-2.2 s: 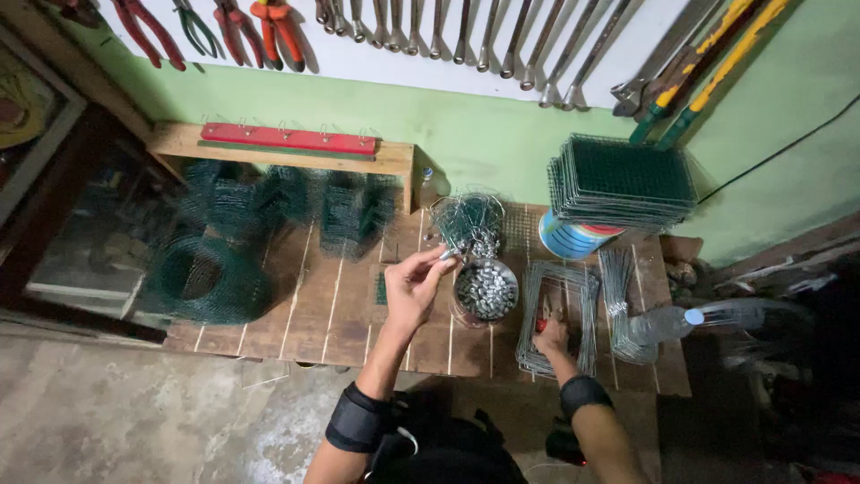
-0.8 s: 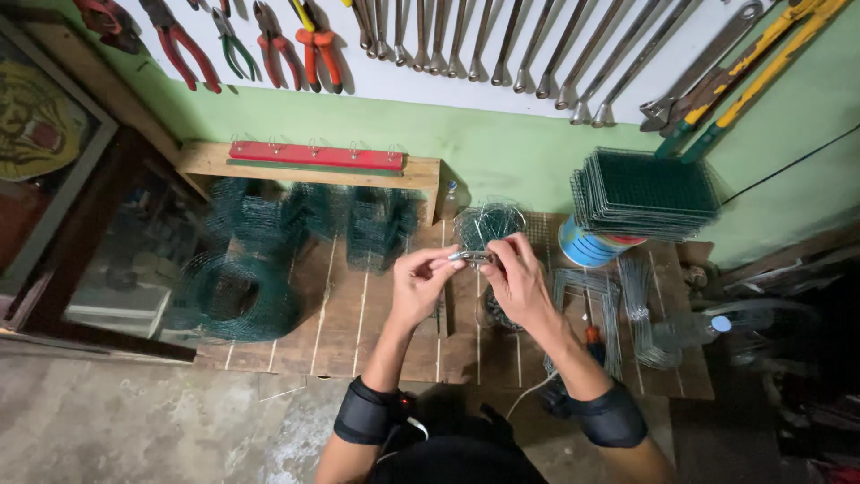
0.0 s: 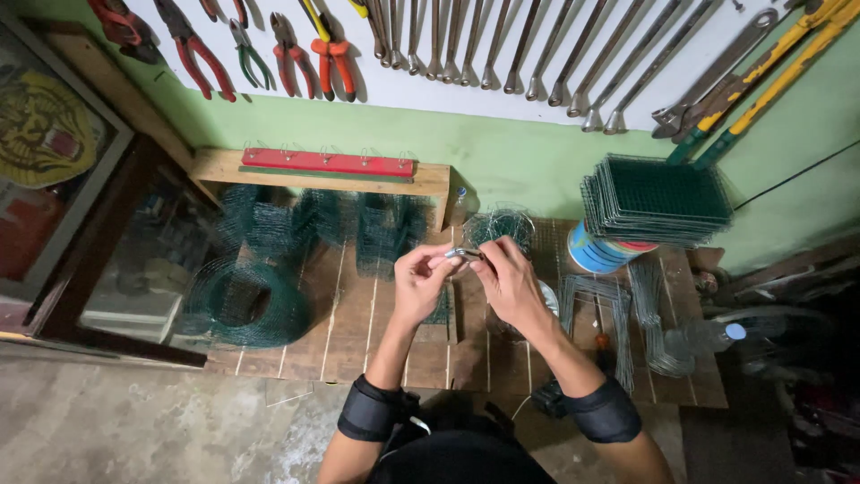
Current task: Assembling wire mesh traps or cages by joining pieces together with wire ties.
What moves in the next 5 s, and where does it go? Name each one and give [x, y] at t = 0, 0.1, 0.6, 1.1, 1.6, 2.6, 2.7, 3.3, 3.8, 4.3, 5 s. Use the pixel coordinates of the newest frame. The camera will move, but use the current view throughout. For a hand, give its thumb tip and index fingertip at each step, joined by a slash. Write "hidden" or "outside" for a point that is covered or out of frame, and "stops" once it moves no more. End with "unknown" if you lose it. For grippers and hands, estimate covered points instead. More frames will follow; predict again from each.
red-handled pliers: [474, 255] [474, 256] [470, 255] [460, 256] [449, 256] [481, 269] [489, 259] [504, 271] [480, 276] [488, 265] [536, 262]
wire and mesh assembly with metal sleeve: [476, 245] [476, 244] [473, 244] [468, 246] [459, 246] [457, 252] [456, 256] [468, 252] [471, 238] [476, 233] [494, 239]
left hand: [454, 260]/[453, 247] [454, 261]/[453, 248] [452, 260]/[450, 248] [443, 259]/[441, 249] [435, 260]/[434, 250] [423, 266]/[418, 256] [415, 263]/[411, 253] [413, 269]/[413, 261] [429, 288]/[428, 281] [417, 267]/[413, 245] [463, 249]/[461, 245]
right hand: [473, 263]/[483, 252] [472, 261]/[482, 250] [466, 260]/[476, 252] [457, 262]/[467, 254] [447, 261]/[462, 265] [459, 257]/[469, 257] [474, 251]/[482, 249] [514, 243]/[502, 250] [474, 252]/[463, 250] [473, 255]/[469, 265] [517, 249]/[514, 257]

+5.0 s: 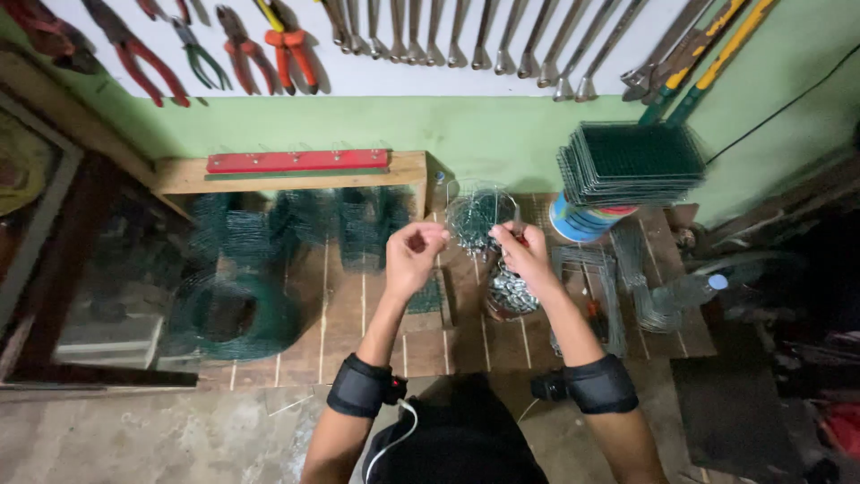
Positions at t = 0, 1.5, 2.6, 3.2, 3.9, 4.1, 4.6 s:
red-handled pliers: [517, 239] [552, 306] hidden hidden [553, 299] stops
left hand: [444, 236]/[441, 231] [448, 226]/[435, 210] [397, 253]/[385, 232] [475, 260]/[469, 235] [601, 292]/[595, 271] [604, 305]/[592, 280] [606, 299]/[598, 285]
right hand: [497, 229]/[495, 237] [545, 313]/[554, 304] [505, 259]/[517, 236] [538, 262]/[558, 232] [642, 282]/[651, 272] [622, 303]/[623, 297] [620, 298]/[621, 292]

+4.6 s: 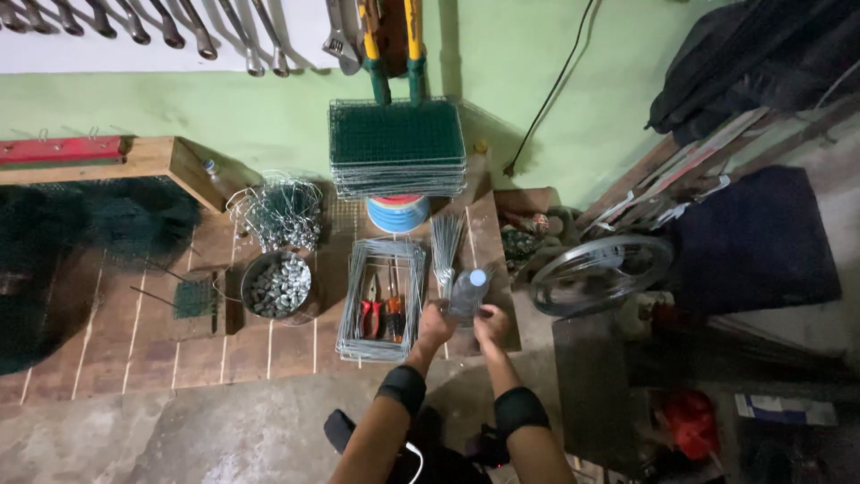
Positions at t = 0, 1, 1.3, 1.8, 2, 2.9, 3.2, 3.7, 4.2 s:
long U-bent wire: [460, 323] [467, 331] [467, 326] [472, 327] [474, 332] [431, 280] [347, 279] [152, 245] [39, 233]
left hand: [453, 314]/[447, 299] [460, 315]/[449, 307] [459, 318]/[450, 306] [465, 322]/[462, 312] [460, 317]/[459, 314] [426, 311]/[430, 293] [341, 311]/[346, 296] [131, 277]/[136, 262] [47, 263]/[54, 249]
right hand: [476, 311]/[480, 305] [480, 309]/[475, 313] [485, 305]/[481, 308] [503, 304]/[498, 304] [511, 307]/[507, 308] [478, 307]/[473, 291] [397, 300]/[393, 293] [250, 274]/[254, 260] [267, 283]/[271, 283]

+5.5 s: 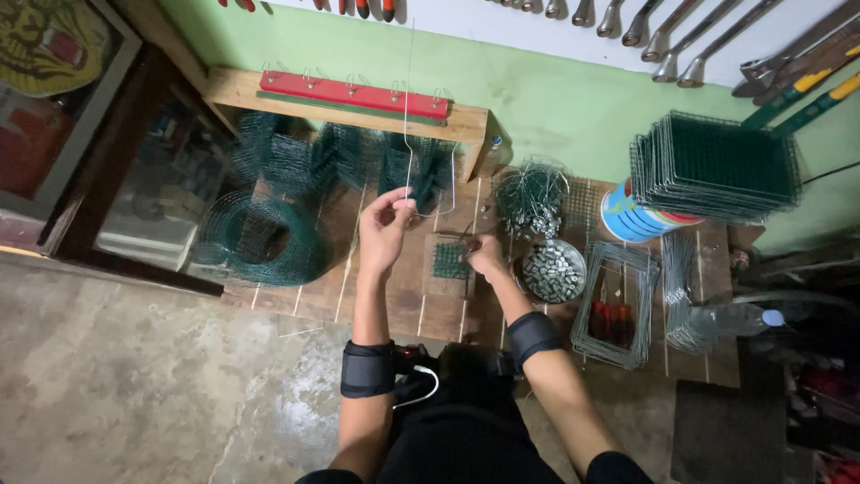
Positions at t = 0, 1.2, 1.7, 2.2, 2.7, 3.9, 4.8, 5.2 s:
long U-bent wire: [408, 172] [406, 176] [446, 175] [466, 179] [456, 163] [466, 165] [467, 172] [469, 172]
small green mesh square: [450, 258] [459, 249] [552, 180] [529, 213] [513, 205] [486, 205] stops
left hand: [412, 204]/[411, 191] [408, 208]/[408, 194] [441, 207]/[441, 192] [450, 216]/[456, 201] [436, 200]/[445, 187] [462, 229]/[443, 182] [449, 209]/[444, 177] [466, 227]/[447, 178]
right hand: [461, 256]/[465, 245] [478, 237]/[473, 239] [578, 207]/[581, 191] [521, 224]/[548, 194] [538, 213]/[545, 196] [495, 213]/[502, 195] [503, 218]/[506, 203] [507, 220]/[505, 204]

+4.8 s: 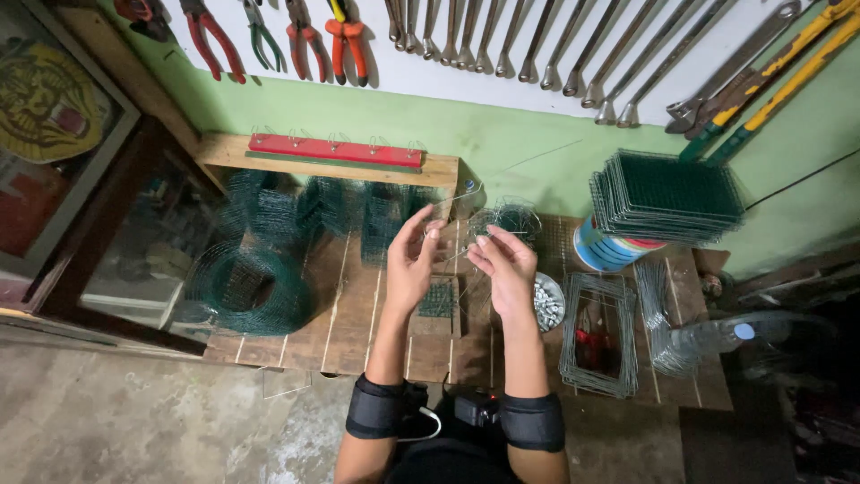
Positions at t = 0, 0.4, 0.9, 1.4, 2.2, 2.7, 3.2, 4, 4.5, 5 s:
long U-bent wire: [450, 202] [452, 201] [468, 205] [520, 207] [567, 218] [580, 222] [589, 224] [597, 230] stops
small green mesh square: [466, 231] [468, 232] [492, 225] [545, 220] [585, 225] [599, 229] [609, 241] [619, 253] stops
left hand: [436, 233]/[430, 206] [452, 248]/[433, 206] [483, 258]/[463, 211] [535, 252]/[519, 212] [582, 256]/[569, 219] [601, 266]/[586, 227] [611, 276]/[593, 231] [617, 280]/[595, 235] [617, 283]/[596, 235] [622, 286]/[602, 238]
right hand: [485, 241]/[487, 229] [488, 242]/[486, 229] [513, 247]/[505, 238] [570, 250]/[557, 240] [617, 260]/[604, 249] [632, 264]/[618, 253] [640, 274]/[624, 262] [646, 283]/[646, 266] [654, 287]/[648, 266] [647, 290]/[641, 270]

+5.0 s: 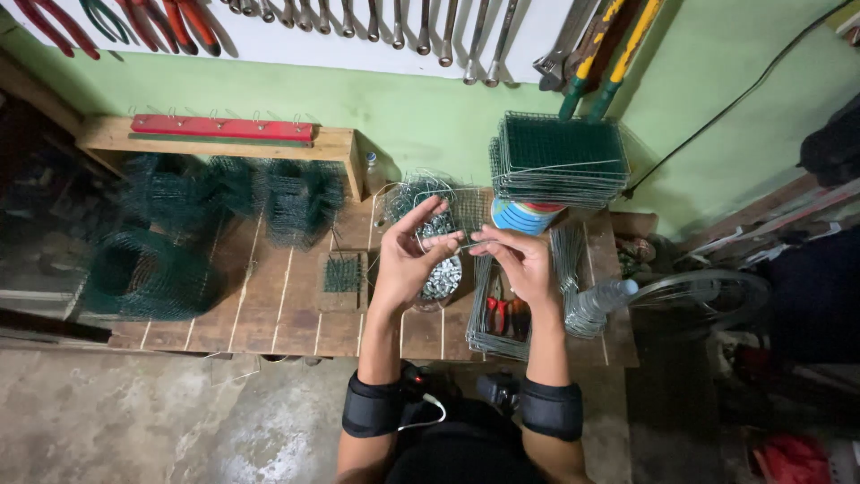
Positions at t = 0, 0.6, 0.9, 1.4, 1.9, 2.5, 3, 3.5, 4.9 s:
long U-bent wire: [435, 192] [437, 195] [437, 195] [436, 197] [432, 199] [428, 199] [425, 189] [430, 187] [375, 168]
small green mesh square: [460, 215] [462, 216] [464, 218] [463, 218] [461, 218] [454, 214] [444, 207] [451, 203] [398, 175]
left hand: [452, 243]/[437, 197] [452, 243]/[437, 198] [454, 246]/[441, 201] [448, 247]/[437, 201] [444, 244]/[430, 201] [440, 241]/[421, 202] [439, 235]/[417, 195] [451, 235]/[429, 193] [391, 212]/[370, 170]
right hand: [490, 246]/[482, 227] [487, 250]/[481, 231] [493, 247]/[491, 239] [485, 249]/[485, 235] [480, 246]/[482, 234] [487, 239]/[479, 228] [495, 231]/[517, 214] [486, 228]/[501, 212] [434, 209]/[436, 195]

